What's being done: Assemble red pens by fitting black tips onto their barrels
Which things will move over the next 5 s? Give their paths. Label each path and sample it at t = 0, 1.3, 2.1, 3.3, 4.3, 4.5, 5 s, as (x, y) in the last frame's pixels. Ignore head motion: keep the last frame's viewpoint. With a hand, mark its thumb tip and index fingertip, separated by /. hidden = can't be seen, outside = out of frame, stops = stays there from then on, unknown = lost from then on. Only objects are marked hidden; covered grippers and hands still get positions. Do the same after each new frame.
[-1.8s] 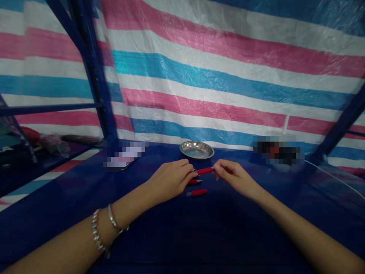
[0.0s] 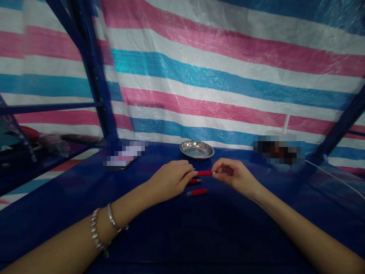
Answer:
red pen barrel: (204, 174) (204, 174) (194, 175) (193, 188) stops
red pen barrel: (193, 181) (193, 181) (193, 181) (193, 181) (197, 177) (203, 174) (204, 174)
left hand: (196, 174)/(191, 181) (197, 176)/(192, 181) (189, 174)/(183, 180) (184, 189)/(182, 185) (188, 177)/(186, 179) (193, 177)/(191, 179) (196, 178)/(191, 181)
right hand: (211, 176)/(213, 174) (214, 174)/(215, 170) (219, 172)/(216, 169) (222, 176)/(216, 174) (214, 169)/(212, 170) (212, 170)/(210, 175) (212, 171)/(213, 180)

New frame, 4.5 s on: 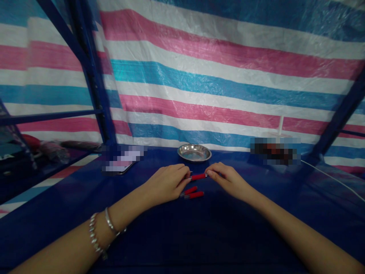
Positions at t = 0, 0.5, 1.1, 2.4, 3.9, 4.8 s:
red pen barrel: (197, 177) (199, 177) (199, 176) (199, 176) (185, 184) (186, 184)
left hand: (190, 180)/(188, 182) (193, 181)/(188, 184) (192, 177)/(188, 182) (192, 178)/(189, 182) (178, 184)/(176, 188) (178, 182)/(177, 182)
right hand: (208, 173)/(206, 178) (208, 174)/(210, 183) (207, 175)/(210, 180) (207, 178)/(208, 174) (219, 177)/(214, 178) (213, 179)/(210, 176)

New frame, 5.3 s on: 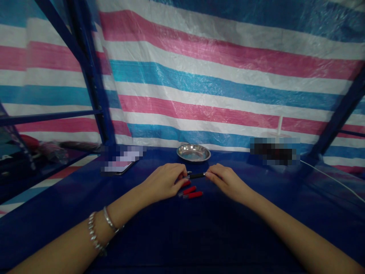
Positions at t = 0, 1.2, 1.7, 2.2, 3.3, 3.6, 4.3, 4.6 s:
black pen barrel: (196, 175) (197, 176) (197, 175) (191, 173) (181, 181) (181, 181) hidden hidden
black pen barrel: (183, 174) (183, 174) (183, 174) (183, 174) (183, 174) (182, 174) (195, 173) (197, 175)
left hand: (188, 180)/(186, 180) (188, 180)/(187, 181) (187, 176)/(188, 178) (183, 173)/(182, 175) (175, 173)/(175, 168) (175, 175)/(175, 173) (186, 175)/(187, 174) (188, 177)/(188, 177)
right hand: (206, 174)/(208, 182) (206, 175)/(207, 175) (208, 177)/(207, 176) (210, 177)/(207, 175) (213, 185)/(209, 184) (214, 183)/(210, 182) (206, 174)/(207, 181) (206, 174)/(207, 182)

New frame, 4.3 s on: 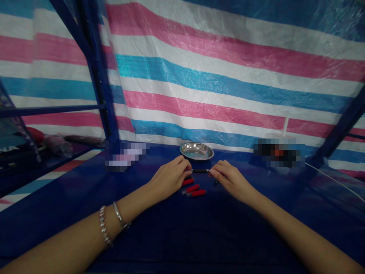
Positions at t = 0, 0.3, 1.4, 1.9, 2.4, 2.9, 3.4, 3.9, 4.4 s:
black pen barrel: (199, 171) (201, 173) (200, 171) (201, 174) (201, 172) (201, 173) (201, 173) (201, 172) (185, 167)
left hand: (190, 172)/(191, 172) (192, 174)/(192, 175) (192, 172)/(191, 175) (192, 174)/(192, 176) (192, 173)/(192, 175) (192, 174)/(192, 175) (191, 173)/(192, 174) (192, 172)/(192, 174) (178, 168)/(177, 168)
right hand: (211, 172)/(211, 179) (211, 172)/(211, 180) (210, 175)/(209, 168) (212, 174)/(209, 169) (211, 175)/(210, 173) (211, 176)/(210, 170) (211, 178)/(212, 175) (212, 176)/(211, 172) (214, 174)/(211, 171)

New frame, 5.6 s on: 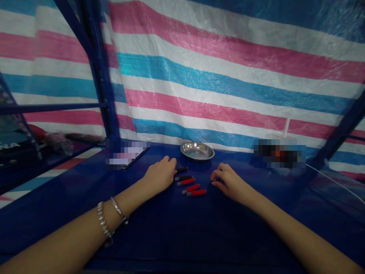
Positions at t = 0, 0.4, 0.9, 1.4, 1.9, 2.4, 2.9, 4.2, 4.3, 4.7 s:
red pen barrel: (197, 193) (197, 193) (197, 193) (197, 193) (197, 193) (197, 193) (198, 192) (200, 174) stops
left hand: (176, 171)/(176, 167) (175, 171)/(175, 171) (175, 172)/(176, 172) (183, 165)/(178, 169) (187, 168)/(189, 167) (191, 173)/(194, 172) (195, 188)/(199, 187) (194, 179)/(190, 179) stops
right hand: (216, 183)/(212, 181) (215, 183)/(211, 180) (215, 182)/(212, 180) (217, 181)/(211, 177) (216, 180)/(211, 176) (215, 181)/(210, 176) (216, 180)/(211, 176) (213, 171)/(212, 169) (213, 170)/(212, 167) (212, 172)/(211, 169)

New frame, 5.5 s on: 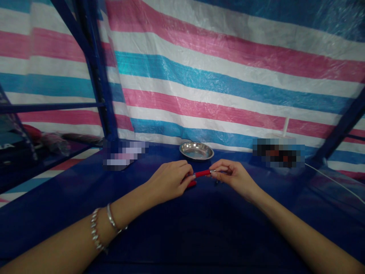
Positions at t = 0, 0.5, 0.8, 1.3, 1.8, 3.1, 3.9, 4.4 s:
right hand: (211, 174)/(211, 171) (211, 170)/(211, 176) (211, 168)/(214, 181) (212, 169)/(214, 181) (213, 168)/(214, 180) (212, 172)/(212, 180) (213, 170)/(212, 174) (213, 171)/(211, 173)

